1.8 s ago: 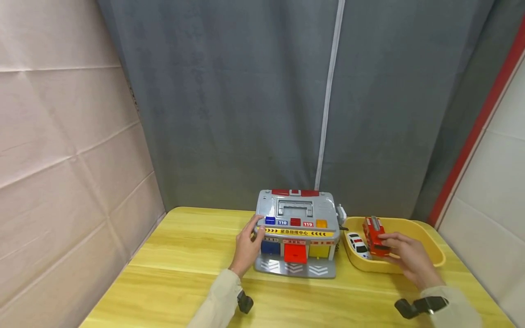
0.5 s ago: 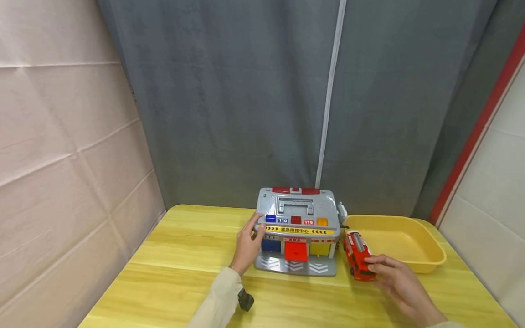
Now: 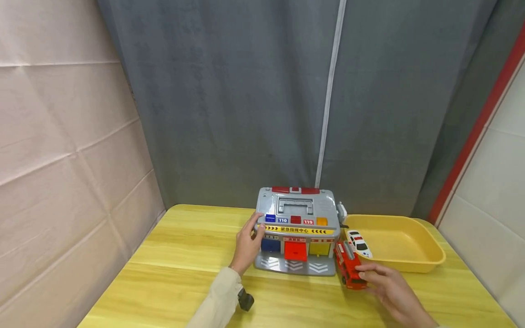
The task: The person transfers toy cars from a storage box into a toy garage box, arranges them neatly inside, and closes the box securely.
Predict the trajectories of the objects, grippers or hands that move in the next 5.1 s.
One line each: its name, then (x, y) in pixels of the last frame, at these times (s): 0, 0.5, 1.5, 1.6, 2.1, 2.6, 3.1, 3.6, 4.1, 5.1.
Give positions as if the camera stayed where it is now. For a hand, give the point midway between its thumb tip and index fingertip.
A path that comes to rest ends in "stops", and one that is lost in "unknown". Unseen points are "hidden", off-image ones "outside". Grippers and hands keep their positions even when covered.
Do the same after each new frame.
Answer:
red toy fire truck: (349, 265) (340, 268) (313, 272) (310, 272) (301, 273) (297, 271) (295, 269) (293, 266) stops
right hand: (361, 273) (348, 278) (318, 279) (315, 279) (303, 272) stops

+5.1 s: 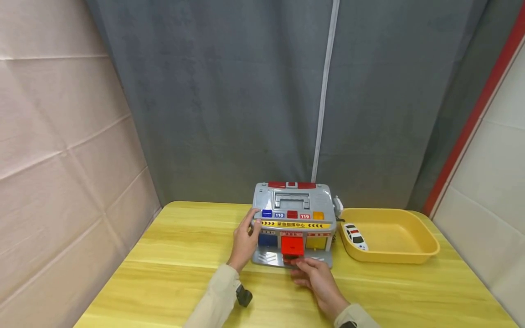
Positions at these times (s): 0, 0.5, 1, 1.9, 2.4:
right hand: (296, 265) (296, 266) (289, 273) (308, 259) (305, 243)

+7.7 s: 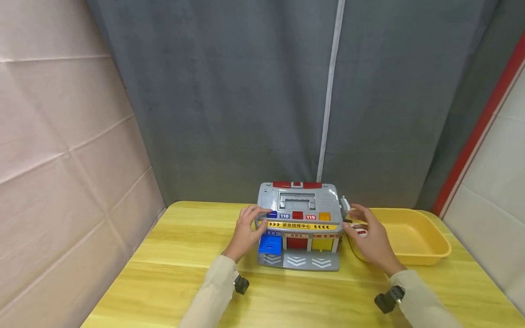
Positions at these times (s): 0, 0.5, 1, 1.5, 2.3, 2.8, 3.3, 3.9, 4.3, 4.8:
white toy police car: (361, 233) (361, 233) (361, 234) (361, 232) (360, 229) (361, 229) (365, 226) (371, 235) (363, 247) (351, 263)
right hand: (349, 215) (369, 227) (367, 239) unknown

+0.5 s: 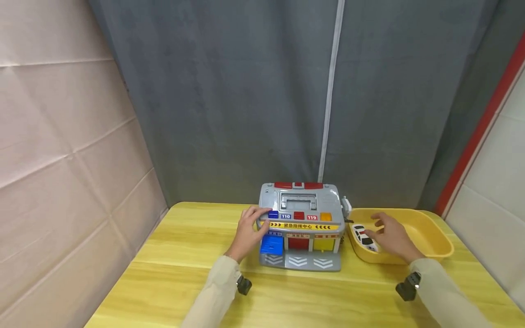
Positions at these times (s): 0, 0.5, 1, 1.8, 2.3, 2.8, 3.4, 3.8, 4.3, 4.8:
white toy police car: (364, 238) (363, 234) (362, 232) (362, 229) (363, 229) (366, 226) (372, 235) (364, 247) (352, 263) (319, 269)
right hand: (371, 227) (369, 239) unknown

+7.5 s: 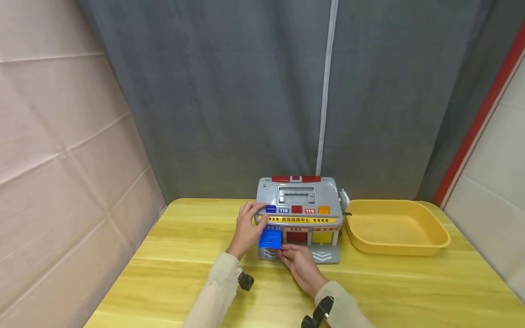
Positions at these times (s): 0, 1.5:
left hand: (267, 211) (269, 223)
right hand: (281, 251) (326, 211)

